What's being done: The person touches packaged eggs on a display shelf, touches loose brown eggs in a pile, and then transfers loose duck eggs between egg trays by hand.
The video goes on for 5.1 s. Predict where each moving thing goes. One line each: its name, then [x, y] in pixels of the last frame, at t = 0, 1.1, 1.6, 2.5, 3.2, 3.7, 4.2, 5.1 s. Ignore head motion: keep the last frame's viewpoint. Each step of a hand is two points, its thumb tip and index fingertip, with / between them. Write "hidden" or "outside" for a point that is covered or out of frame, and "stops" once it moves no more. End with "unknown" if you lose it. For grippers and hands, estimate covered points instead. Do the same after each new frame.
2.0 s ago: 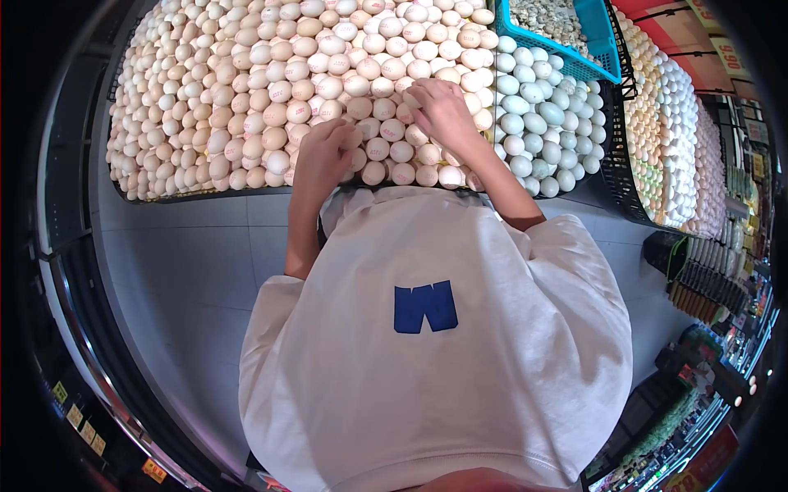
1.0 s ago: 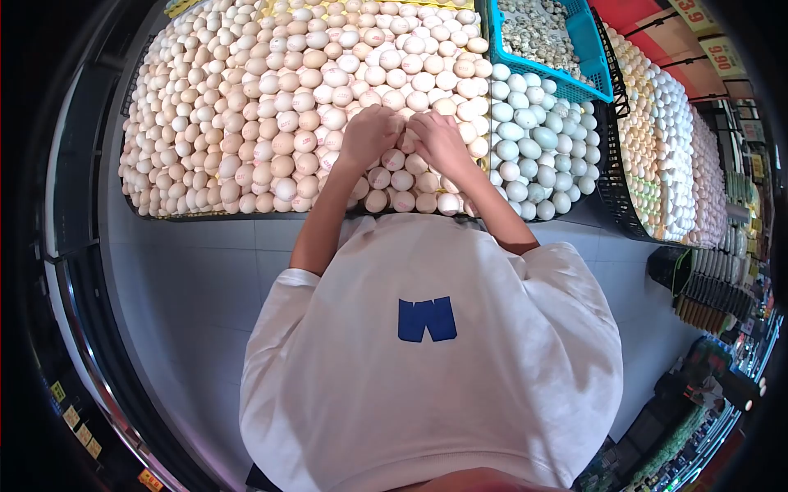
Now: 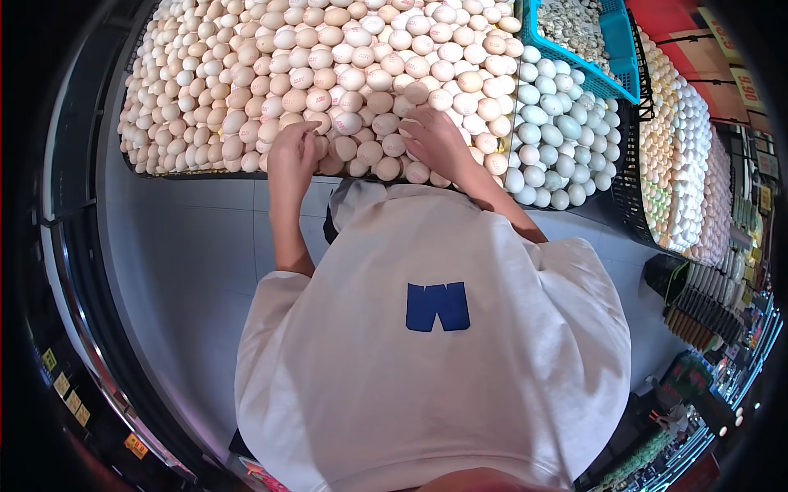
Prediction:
left hand: [311, 132]/[312, 121] [310, 177]/[312, 169] [272, 274]/[274, 268] [137, 280]/[139, 276] [110, 202]/[112, 198] [103, 140]/[106, 137] [98, 93]/[101, 91] [151, 1]/[154, 1]
right hand: [407, 142]/[403, 127] [380, 226]/[379, 215] [315, 292]/[314, 283] [142, 252]/[138, 248] [104, 165]/[102, 162] [102, 110]/[102, 105] [98, 81]/[99, 77] outside

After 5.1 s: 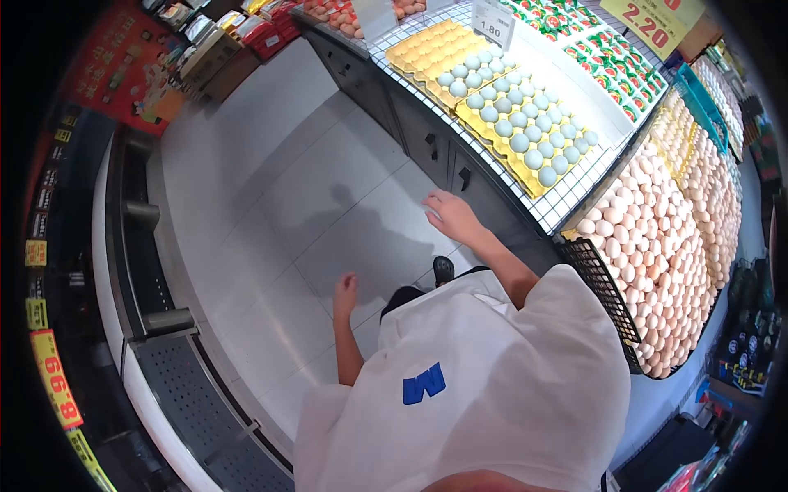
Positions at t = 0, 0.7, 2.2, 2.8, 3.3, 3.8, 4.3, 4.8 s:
pale blue duck egg: hidden hidden [449, 91] [451, 31] [455, 35] [454, 28] stops
pale blue duck egg: hidden hidden [458, 88] [463, 25] stops
pale blue duck egg: hidden hidden [462, 71] [462, 71] [462, 71] [462, 71] [466, 72] [471, 30]
pale blue duck egg: hidden hidden [476, 81] [476, 81] [476, 81] [475, 79] [478, 74] [481, 34]
left hand: [357, 280]/[357, 277] [299, 232]/[297, 236] [438, 82]/[454, 75] [448, 25]/[450, 17] [451, 27]/[453, 20] [451, 20]/[452, 10] [460, 80]/[466, 73] [473, 36]/[476, 27]
right hand: [428, 216]/[425, 205] [418, 80]/[425, 68] [454, 91]/[461, 77] [456, 24]/[467, 17] [455, 30]/[463, 23] [470, 76]/[478, 71] [471, 75]/[486, 67] [477, 37]/[486, 30]

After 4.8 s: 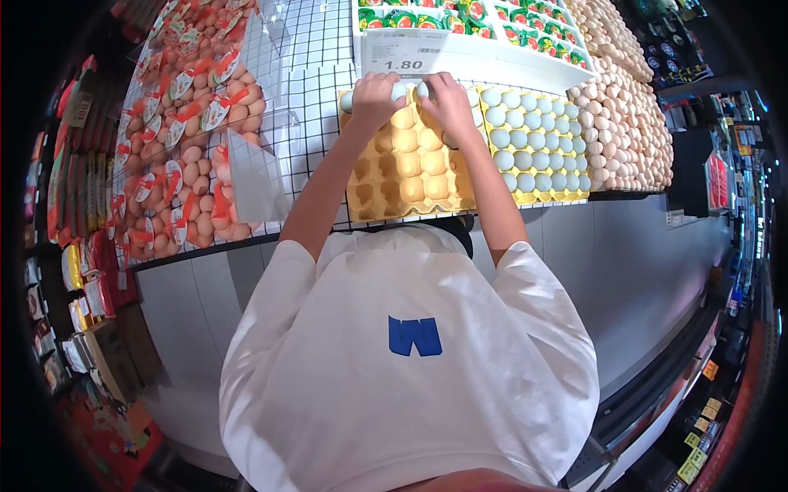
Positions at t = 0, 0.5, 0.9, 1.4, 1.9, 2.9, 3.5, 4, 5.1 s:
pale blue duck egg: [449, 139] [449, 139] [458, 137] [402, 114] stops
pale blue duck egg: [476, 138] [475, 138] [475, 138] [432, 112] [428, 117] stops
pale blue duck egg: [507, 182] [507, 182] [507, 182] [507, 182] [507, 182] [456, 134] [353, 120] [382, 117] [354, 122]
pale blue duck egg: [526, 182] [526, 182] [526, 182] [526, 182] [526, 182] [531, 173] [380, 119] [396, 118] [396, 118]
pale blue duck egg: [504, 160] [504, 160] [504, 160] [504, 160] [504, 160] [504, 160] [504, 160] [504, 160] [359, 137]
pale blue duck egg: [522, 160] [522, 160] [522, 160] [522, 160] [522, 160] [522, 160] [522, 160] [522, 160] [437, 135]
left hand: [404, 95]/[395, 80] [425, 100]/[418, 85] [460, 146]/[458, 127] [408, 123]/[402, 108] [421, 116]/[421, 102] [461, 143]/[457, 124] [358, 129]/[348, 111] [393, 117]/[391, 100] [371, 143]/[354, 128]
right hand: [422, 97]/[425, 78] [468, 116]/[470, 106] [476, 147]/[480, 134] [433, 122]/[437, 104] [469, 130]/[470, 122] [528, 179]/[540, 165] [378, 125]/[378, 117] [452, 133]/[453, 126] [437, 147]/[445, 125]

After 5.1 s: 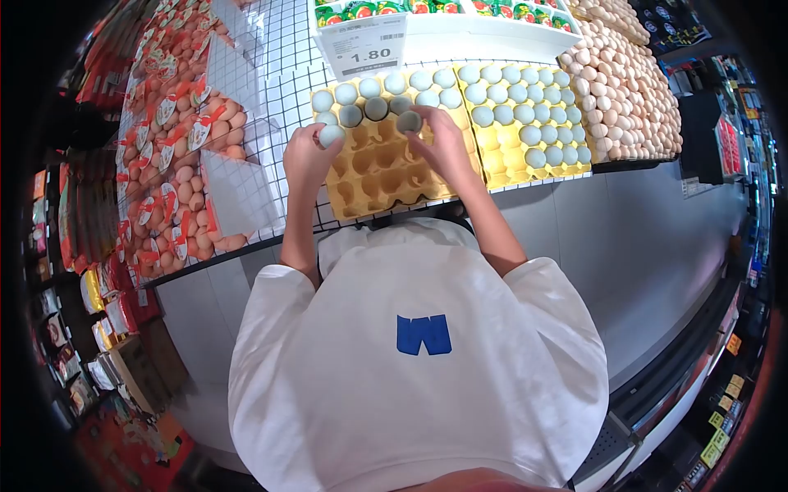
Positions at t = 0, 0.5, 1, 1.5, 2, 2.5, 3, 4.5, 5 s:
pale blue duck egg: [409, 122] [354, 138] stops
pale blue duck egg: [483, 116] [483, 116] [491, 115] [468, 103] [380, 131] stops
pale blue duck egg: [504, 114] [504, 114] [508, 114] [510, 104] [403, 126] stops
pale blue duck egg: [477, 93] [477, 93] [477, 93] [477, 93] [477, 93] [477, 93] [480, 91] [432, 122] [432, 122]
pale blue duck egg: [497, 93] [497, 93] [497, 93] [497, 93] [497, 93] [497, 93] [497, 89] [456, 119] [456, 119]
pale blue duck egg: [469, 74] [469, 74] [469, 74] [469, 74] [469, 74] [469, 74] hidden [475, 71] [459, 61]
left hand: [342, 140]/[325, 128] [334, 147]/[321, 133] [483, 124]/[484, 112] [469, 113]/[463, 95] [385, 136]/[377, 120] [455, 108]/[454, 95] [478, 101]/[481, 86] [474, 80]/[473, 65] [463, 71]/[453, 50]
right hand: [409, 135]/[413, 110] [357, 146]/[353, 129] [501, 119]/[506, 105] [504, 112]/[512, 98] [404, 135]/[405, 118] [492, 99]/[498, 89] [489, 95]/[500, 88] [495, 80]/[488, 66] [493, 79]/[492, 61]

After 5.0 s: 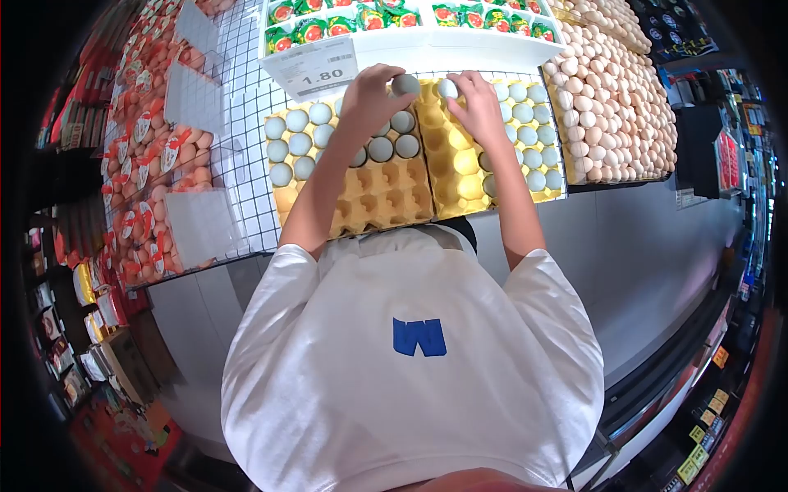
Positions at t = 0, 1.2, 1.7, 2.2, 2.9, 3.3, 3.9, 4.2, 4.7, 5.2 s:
pale blue duck egg: [405, 85] [284, 198] stops
pale blue duck egg: [448, 89] hidden [307, 193] stops
pale blue duck egg: [493, 159] [493, 159] [492, 156] [490, 151] [332, 187] stops
pale blue duck egg: [497, 185] [497, 185] [493, 183] [497, 182] [358, 182] stops
pale blue duck egg: [481, 113] [481, 113] [481, 113] [481, 113] [481, 113] [481, 113] [486, 112] [482, 108] [384, 174] [390, 171]
pale blue duck egg: [484, 137] [484, 137] [484, 137] [484, 137] [484, 137] [484, 137] [491, 133] [487, 136] [412, 171] [412, 170]
left hand: [411, 96]/[401, 72] [333, 180]/[329, 164] [498, 167]/[503, 155] [489, 163]/[497, 147] [335, 199]/[332, 180] [345, 186]/[342, 169] [484, 121]/[490, 108] [482, 117]/[483, 99] [387, 183]/[385, 162] [395, 178]/[394, 157]
right hand: [449, 100]/[448, 80] [374, 180]/[374, 167] [488, 192]/[503, 178] [487, 189]/[504, 175] [354, 194]/[354, 175] [372, 180]/[376, 164] [479, 139]/[490, 131] [480, 140]/[490, 127] [411, 181]/[416, 159] [413, 171]/[417, 156]

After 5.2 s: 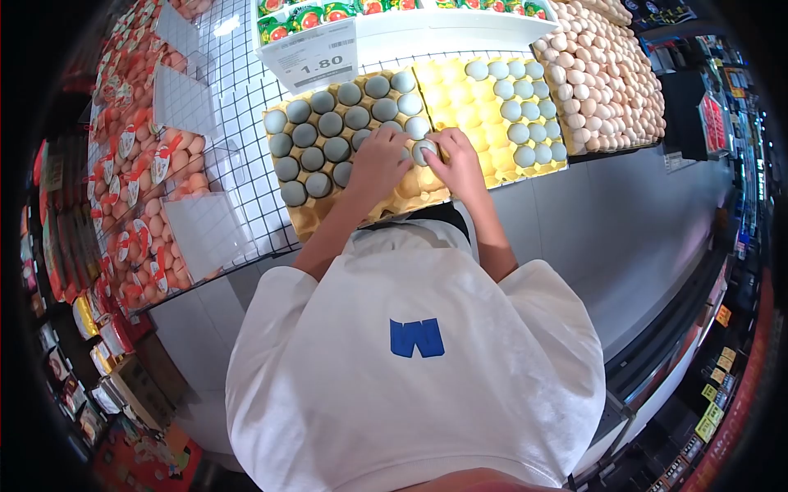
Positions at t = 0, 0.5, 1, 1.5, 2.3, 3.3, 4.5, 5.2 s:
pale blue duck egg: [477, 70] [481, 69] [448, 64] [297, 221] hidden [306, 219] stops
pale blue duck egg: [499, 69] [495, 68] [492, 63] [340, 212] hidden [330, 210] stops
pale blue duck egg: [524, 156] [524, 156] [524, 156] [524, 156] [524, 156] [517, 151] [352, 201] [352, 201]
pale blue duck egg: [543, 153] [543, 153] [543, 153] [543, 153] [543, 153] [543, 146] hidden [399, 187]
left hand: [409, 160]/[407, 139] [479, 81]/[482, 63] [452, 73]/[446, 51] [303, 229]/[289, 211] [341, 192]/[334, 173] [522, 164]/[518, 143] [431, 175]/[428, 157] [526, 142]/[530, 125]
right hand: [427, 152]/[430, 137] [494, 75]/[502, 65] [491, 72]/[499, 55] [348, 225]/[337, 206] [387, 182]/[385, 170] [541, 156]/[549, 137] [470, 155]/[472, 143] [542, 141]/[539, 126]

